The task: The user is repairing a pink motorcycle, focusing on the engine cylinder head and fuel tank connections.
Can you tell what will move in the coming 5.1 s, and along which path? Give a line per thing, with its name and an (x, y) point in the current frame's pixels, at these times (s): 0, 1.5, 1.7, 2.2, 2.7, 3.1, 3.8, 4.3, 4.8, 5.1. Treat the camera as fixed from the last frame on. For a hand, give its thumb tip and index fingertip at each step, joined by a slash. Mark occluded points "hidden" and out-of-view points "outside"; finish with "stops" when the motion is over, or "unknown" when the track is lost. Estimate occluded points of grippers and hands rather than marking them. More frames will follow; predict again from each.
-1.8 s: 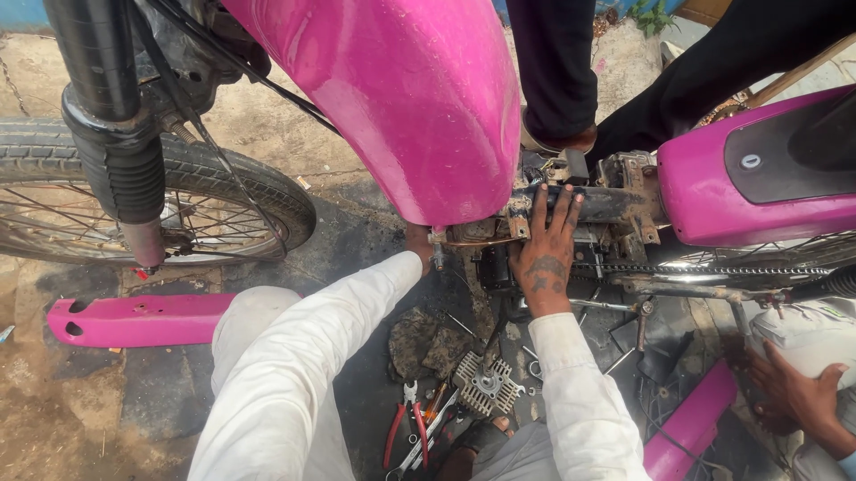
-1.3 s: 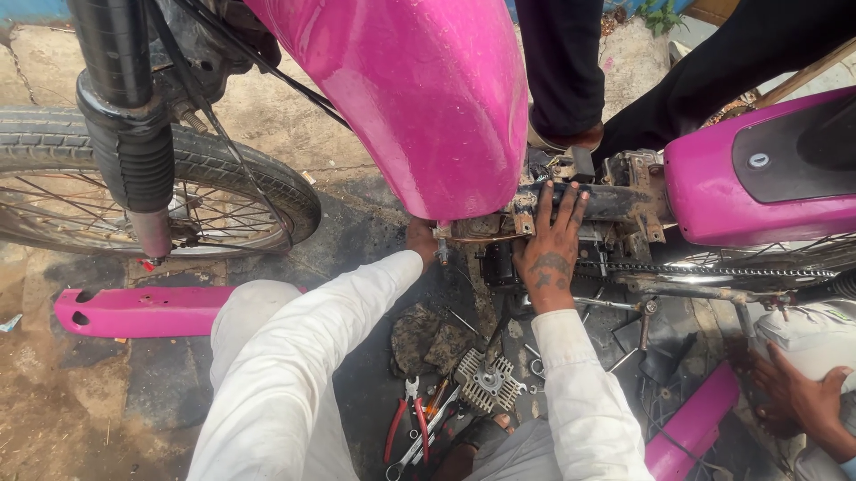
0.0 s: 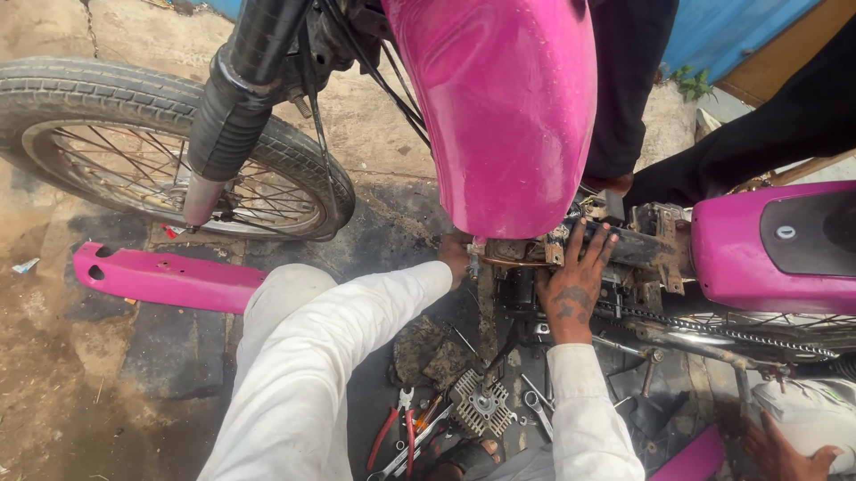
left hand: (482, 256)/(471, 242) (474, 255)/(466, 231) (482, 251)/(475, 238) (468, 229)/(462, 213) (468, 226)/(464, 214) (471, 223)/(470, 212) (477, 214)/(476, 204) (478, 218)/(477, 209) (477, 221)/(473, 205) (469, 228)/(467, 213)
right hand: (540, 269)/(583, 226) (539, 268)/(576, 242) (537, 270)/(574, 252) (533, 268)/(581, 222) (534, 266)/(582, 224) (535, 263)/(585, 221) (541, 272)/(575, 217) (542, 270)/(578, 219) stops

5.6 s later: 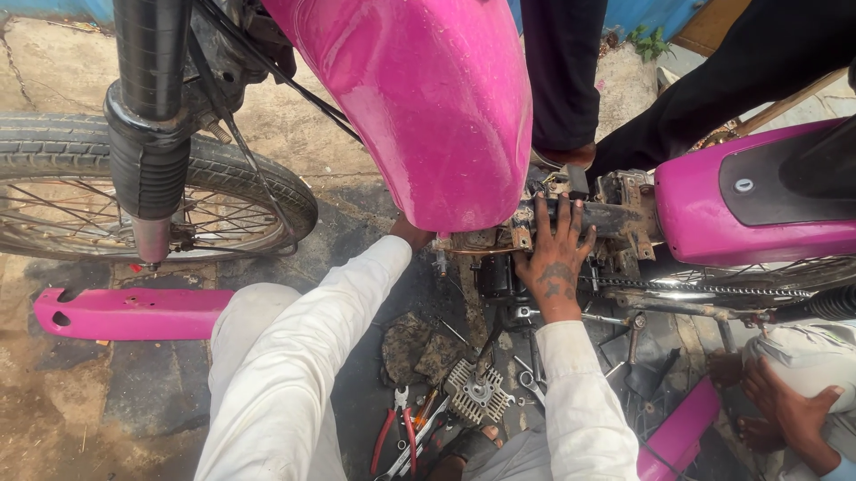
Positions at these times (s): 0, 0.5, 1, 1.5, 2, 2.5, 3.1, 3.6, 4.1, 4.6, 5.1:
left hand: (439, 223)/(441, 213) (443, 221)/(443, 212) (443, 218)/(439, 204) (452, 218)/(450, 202) (444, 223)/(448, 210) (435, 218)/(435, 210) (434, 220)/(431, 212) (438, 250)/(438, 229) (440, 242)/(437, 233) (440, 249)/(440, 233) (434, 241)/(441, 227)

